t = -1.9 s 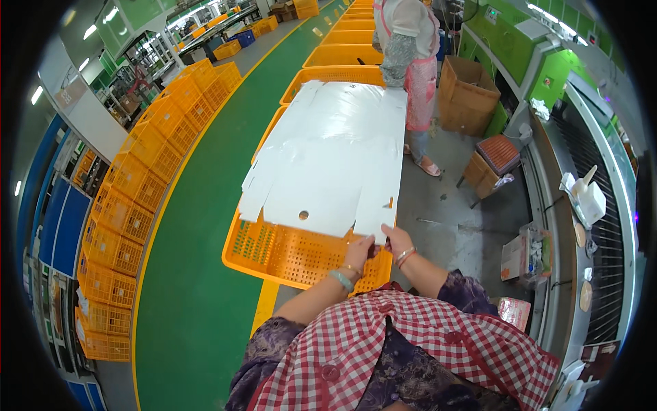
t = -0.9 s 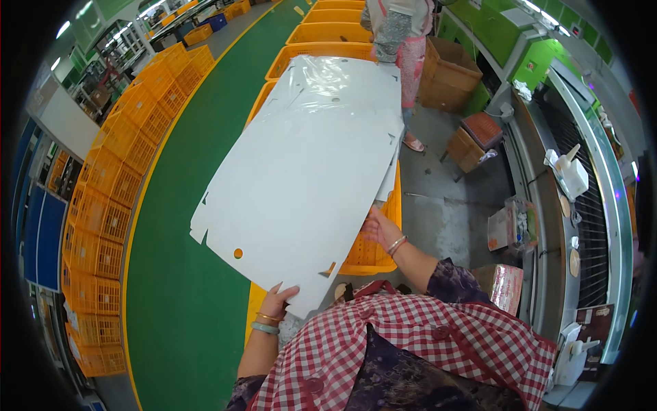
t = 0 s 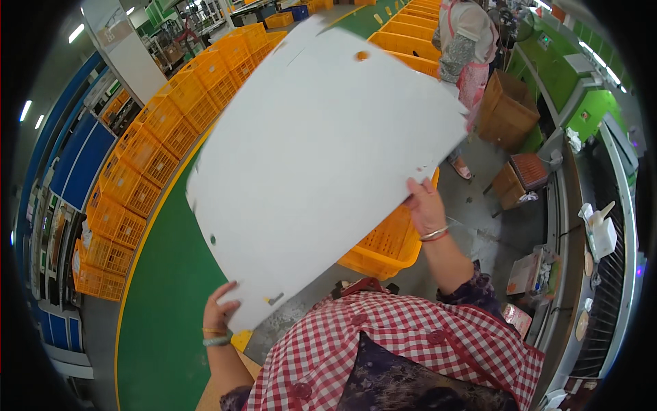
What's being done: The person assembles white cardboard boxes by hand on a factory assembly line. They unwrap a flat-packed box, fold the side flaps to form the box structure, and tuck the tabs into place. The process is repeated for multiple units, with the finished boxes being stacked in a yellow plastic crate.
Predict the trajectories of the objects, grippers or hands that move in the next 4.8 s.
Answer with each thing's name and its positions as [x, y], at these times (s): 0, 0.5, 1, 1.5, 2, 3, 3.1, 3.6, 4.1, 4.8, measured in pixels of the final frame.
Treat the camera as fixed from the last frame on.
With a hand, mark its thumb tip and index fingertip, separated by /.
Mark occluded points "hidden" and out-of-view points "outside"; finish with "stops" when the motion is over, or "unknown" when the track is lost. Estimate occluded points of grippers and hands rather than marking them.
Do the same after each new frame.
white cardboard box blank: [313, 154] [363, 134] [339, 129] [375, 142] [378, 129] [381, 109] [381, 108] [381, 109] [376, 105] [365, 93]
left hand: [239, 307]/[235, 283] [286, 197]/[293, 183] [315, 188]/[331, 179] [241, 143]/[239, 127] [297, 135]/[307, 128] [339, 138]/[338, 128] [340, 139]/[338, 129] [344, 148]/[335, 139] [339, 128]/[328, 122] [326, 83]/[327, 76]
right hand: [412, 179]/[407, 170] [436, 185]/[442, 182] [351, 214]/[343, 193] [461, 213]/[455, 206] [504, 192]/[495, 192] [403, 140]/[413, 143] [405, 140]/[414, 143] [397, 161]/[406, 161] [434, 188]/[437, 167] [442, 131]/[450, 122]

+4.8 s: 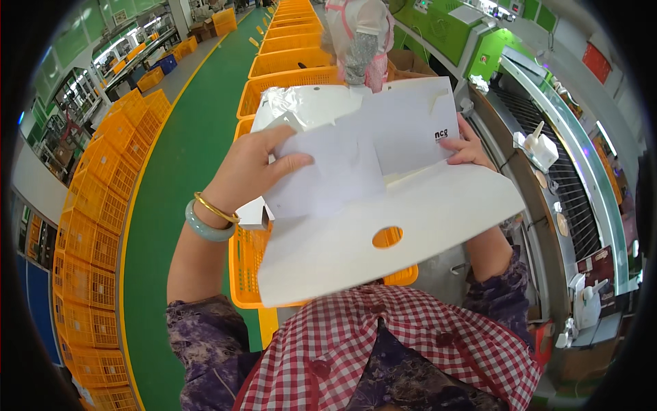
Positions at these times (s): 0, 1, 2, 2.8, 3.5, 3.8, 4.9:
white cardboard box blank: [354, 154] [387, 73] [352, 135] [333, 147] [336, 144] [335, 145] [334, 149]
left hand: [301, 157]/[293, 144] [303, 117]/[281, 61] [274, 172]/[266, 153] [293, 200]/[282, 205] [332, 209]/[332, 191] [336, 206]/[333, 195] [329, 212]/[327, 204]
right hand: [450, 168]/[446, 154] [462, 102]/[462, 104] [397, 196]/[407, 195] [378, 200]/[386, 190] [372, 189]/[382, 186] [362, 199]/[363, 182] [353, 209]/[355, 208]

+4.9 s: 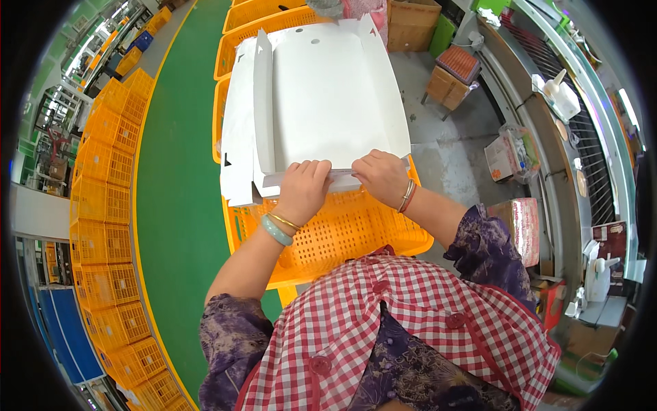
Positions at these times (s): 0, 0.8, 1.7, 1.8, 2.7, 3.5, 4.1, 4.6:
white cardboard box blank: [326, 103] [311, 106] [311, 114] [310, 113] [327, 122] [318, 161] [328, 131] [333, 95]
left hand: [328, 179]/[325, 171] [327, 202]/[329, 192] [325, 181]/[321, 169] [331, 182]/[330, 163] [336, 248]/[341, 236] [331, 301]/[335, 287] [327, 272]/[331, 258] [350, 266]/[350, 260]
right hand: [357, 173]/[359, 172] [368, 190]/[367, 185] [358, 171]/[362, 168] [357, 169]/[361, 166] [403, 193]/[401, 179] [398, 260]/[392, 251] [408, 201]/[409, 178] [411, 205]/[407, 205]

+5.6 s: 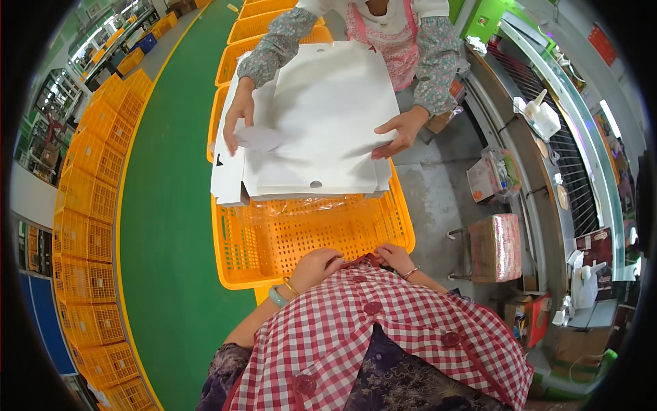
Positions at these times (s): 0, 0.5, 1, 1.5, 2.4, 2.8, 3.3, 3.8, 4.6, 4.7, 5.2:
white cardboard box blank: [328, 108] [328, 108] [328, 108] [328, 108] [328, 108] [328, 108] [328, 108] [328, 108] [352, 83] [357, 79] [368, 59]
left hand: [341, 263]/[339, 258] [340, 258]/[340, 254] [340, 257]/[339, 254] [340, 259]/[339, 256] [341, 257]/[340, 254] [341, 258]/[340, 255] [341, 258]/[341, 255] [336, 250]/[336, 242] [275, 190]/[288, 170] [273, 187]/[282, 170] [271, 188]/[274, 175]
right hand: [379, 250]/[376, 252] [381, 248]/[376, 252] [382, 247]/[377, 252] [383, 248]/[379, 252] [383, 248]/[379, 252] [383, 248]/[379, 252] [383, 248]/[379, 252] [384, 233]/[385, 227] [388, 199]/[392, 171] [385, 198]/[392, 166] [396, 150]/[409, 111]

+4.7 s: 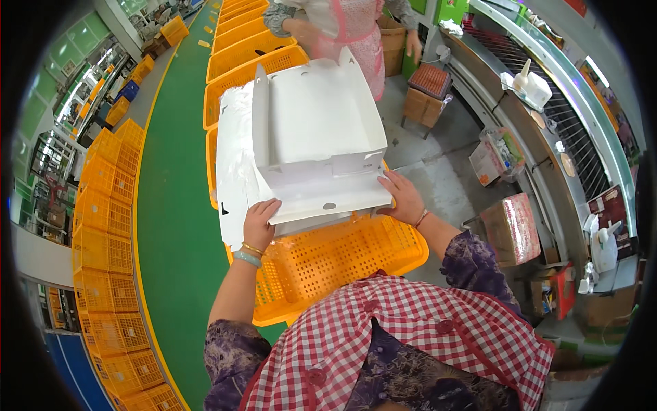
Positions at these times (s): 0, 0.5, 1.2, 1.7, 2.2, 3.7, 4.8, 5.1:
white cardboard box blank: [313, 115] [307, 105] [303, 122] [301, 121] [303, 120] [293, 128] [292, 132] [291, 135]
left hand: [273, 221]/[278, 204] [269, 225]/[269, 213] [270, 210]/[264, 207] [270, 201]/[265, 190] [299, 203]/[300, 191] [300, 213]/[291, 206] [300, 230]/[288, 224] [302, 226]/[289, 222]
right hand: [382, 210]/[381, 178] [379, 164]/[381, 124] [374, 171]/[382, 167] [353, 186]/[345, 164] [347, 180]/[348, 174] [361, 192]/[368, 182] [361, 198]/[370, 192] [362, 197]/[371, 190]

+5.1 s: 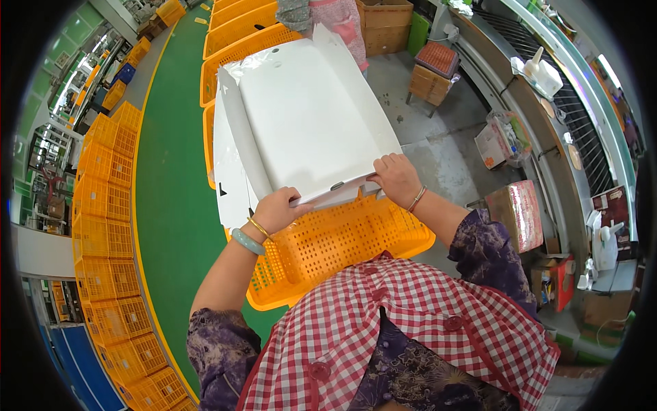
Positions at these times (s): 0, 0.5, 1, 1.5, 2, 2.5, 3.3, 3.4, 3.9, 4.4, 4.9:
white cardboard box blank: [303, 121] [303, 120] [302, 131] [307, 125] [301, 138] [297, 153] [297, 168] [297, 169] [298, 172] [306, 152] [297, 117]
left hand: [310, 208]/[296, 204] [308, 213]/[297, 206] [310, 215]/[302, 211] [315, 231]/[305, 224] [315, 264]/[309, 251] [305, 277]/[303, 265] [300, 293]/[291, 283] [297, 293]/[287, 285] [296, 293]/[288, 285] [279, 248]/[273, 235] [294, 200]/[292, 196]
right hand: [371, 179]/[380, 172] [371, 181]/[381, 175] [373, 181]/[382, 175] [385, 197]/[387, 189] [395, 221]/[393, 208] [390, 233]/[389, 217] [396, 237]/[393, 226] [396, 237]/[393, 226] [397, 236]/[395, 226] [379, 209]/[379, 196] [354, 177]/[361, 173]

